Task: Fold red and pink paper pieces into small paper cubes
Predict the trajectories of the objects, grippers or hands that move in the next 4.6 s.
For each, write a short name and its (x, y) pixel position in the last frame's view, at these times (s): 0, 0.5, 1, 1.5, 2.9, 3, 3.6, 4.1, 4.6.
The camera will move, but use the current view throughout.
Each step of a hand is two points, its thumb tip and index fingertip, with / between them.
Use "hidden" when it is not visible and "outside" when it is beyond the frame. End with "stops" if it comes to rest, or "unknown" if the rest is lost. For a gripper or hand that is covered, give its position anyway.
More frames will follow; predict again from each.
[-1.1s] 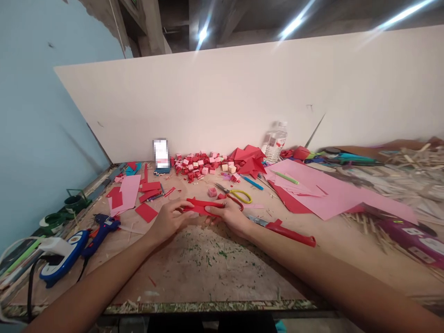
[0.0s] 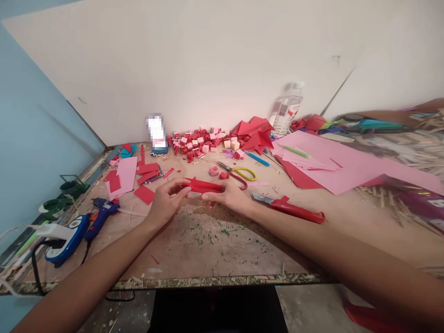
red paper strip: (205, 187) (202, 192) (201, 191) (200, 190) (199, 194) stops
left hand: (191, 188)/(191, 185) (198, 193)/(196, 192) (197, 192)/(195, 201) (193, 191)/(193, 198) (198, 197)/(198, 206) (198, 198)/(199, 205) (194, 192)/(196, 193) (193, 187)/(196, 194) (194, 186)/(196, 195)
right hand: (200, 198)/(200, 197) (201, 194)/(201, 200) (200, 195)/(201, 201) (200, 196)/(201, 202) (199, 201)/(199, 206) (199, 200)/(201, 207) (200, 197)/(201, 206) (204, 191)/(196, 189) (202, 191)/(195, 188)

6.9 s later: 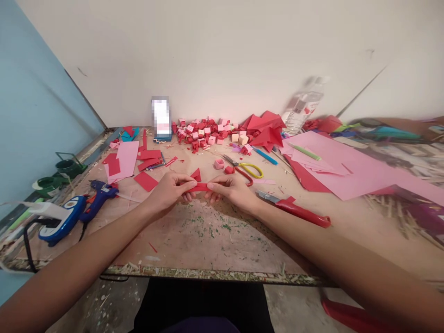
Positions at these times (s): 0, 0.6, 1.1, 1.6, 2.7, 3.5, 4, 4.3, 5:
left hand: (199, 183)/(200, 190) (203, 187)/(201, 196) (203, 191)/(202, 193) (203, 190)/(203, 193) (201, 183)/(198, 188) (200, 185)/(199, 193) (199, 184)/(194, 197) (200, 186)/(191, 201) (202, 190)/(199, 199)
right hand: (205, 184)/(205, 194) (204, 188)/(204, 196) (207, 183)/(206, 193) (206, 186)/(206, 193) (207, 183)/(203, 187) (206, 187)/(203, 184) (213, 177)/(212, 183) (209, 181)/(208, 182) (204, 190)/(206, 199)

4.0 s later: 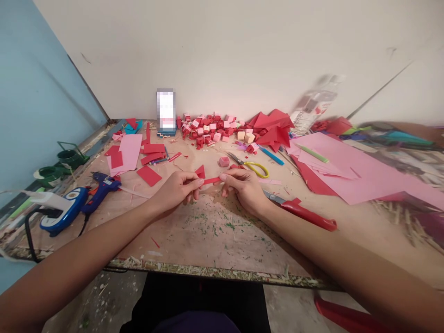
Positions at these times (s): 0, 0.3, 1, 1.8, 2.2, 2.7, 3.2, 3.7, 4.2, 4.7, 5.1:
red paper strip: (210, 180) (209, 184) (208, 188) (209, 185) (211, 183) (208, 184) (207, 187) stops
left hand: (204, 181)/(199, 194) (205, 183)/(196, 198) (207, 188)/(203, 197) (206, 185)/(203, 196) (206, 186)/(207, 188) (202, 181)/(195, 196) (203, 183)/(203, 194) (203, 183)/(203, 192) (202, 181)/(199, 194) (204, 182)/(200, 195) (204, 185)/(206, 194)
right hand: (219, 174)/(218, 181) (215, 178)/(213, 179) (210, 187)/(210, 196) (213, 184)/(210, 186) (214, 183)/(210, 180) (213, 184)/(208, 186) (212, 183)/(208, 190) (209, 187)/(204, 190) (213, 181)/(211, 188) (212, 183)/(210, 192) (210, 187)/(207, 190)

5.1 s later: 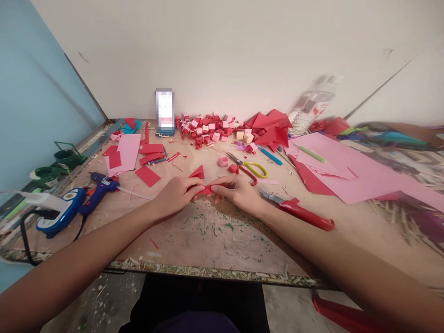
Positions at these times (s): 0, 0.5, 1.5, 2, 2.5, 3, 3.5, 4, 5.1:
red paper strip: (206, 191) (208, 188) (209, 184) (207, 184) (207, 184) (210, 184) (207, 189) (207, 188) (207, 179)
left hand: (203, 186)/(205, 194) (206, 191)/(209, 187) (204, 185)/(205, 184) (201, 182)/(201, 190) (202, 181)/(200, 192) (200, 181)/(199, 189) (205, 188)/(200, 199) (203, 185)/(200, 196) (199, 180)/(203, 176)
right hand: (209, 188)/(206, 191) (212, 183)/(208, 187) (209, 187)/(207, 189) (210, 184)/(208, 190) (209, 184)/(208, 192) (209, 187)/(208, 193) (209, 190)/(208, 198) (209, 187)/(207, 193) (216, 179)/(211, 180)

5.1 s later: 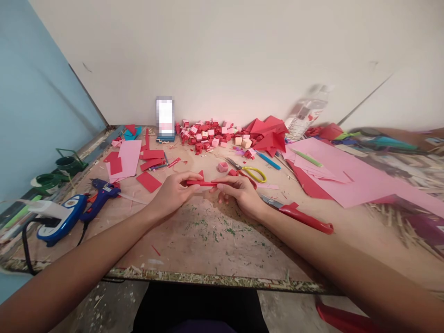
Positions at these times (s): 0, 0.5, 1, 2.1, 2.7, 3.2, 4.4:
left hand: (199, 185)/(204, 182) (204, 190)/(205, 181) (199, 186)/(205, 184) (201, 186)/(202, 187) (198, 183)/(199, 187) (206, 191)/(207, 191) (206, 191)/(205, 196)
right hand: (216, 184)/(211, 185) (215, 183)/(213, 184) (214, 184)/(213, 191) (215, 184)/(209, 192) (212, 190)/(208, 193) (211, 191)/(206, 194) (208, 194)/(205, 202)

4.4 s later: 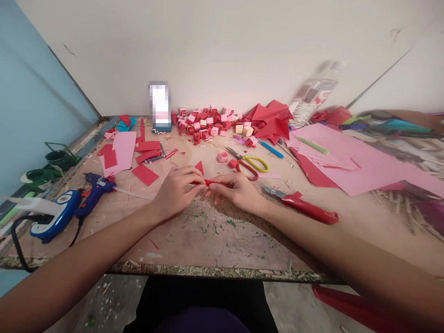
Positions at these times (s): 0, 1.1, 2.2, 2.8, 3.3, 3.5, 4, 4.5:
left hand: (205, 183)/(204, 188) (204, 186)/(206, 188) (199, 185)/(191, 198) (199, 183)/(192, 196) (198, 181)/(192, 195) (200, 183)/(193, 196) (204, 189)/(199, 199) (204, 189)/(200, 202)
right hand: (208, 186)/(205, 194) (207, 189)/(203, 194) (213, 185)/(216, 195) (213, 190)/(208, 190) (215, 181)/(214, 192) (215, 179)/(216, 193) (206, 191)/(206, 193) (207, 188)/(208, 196)

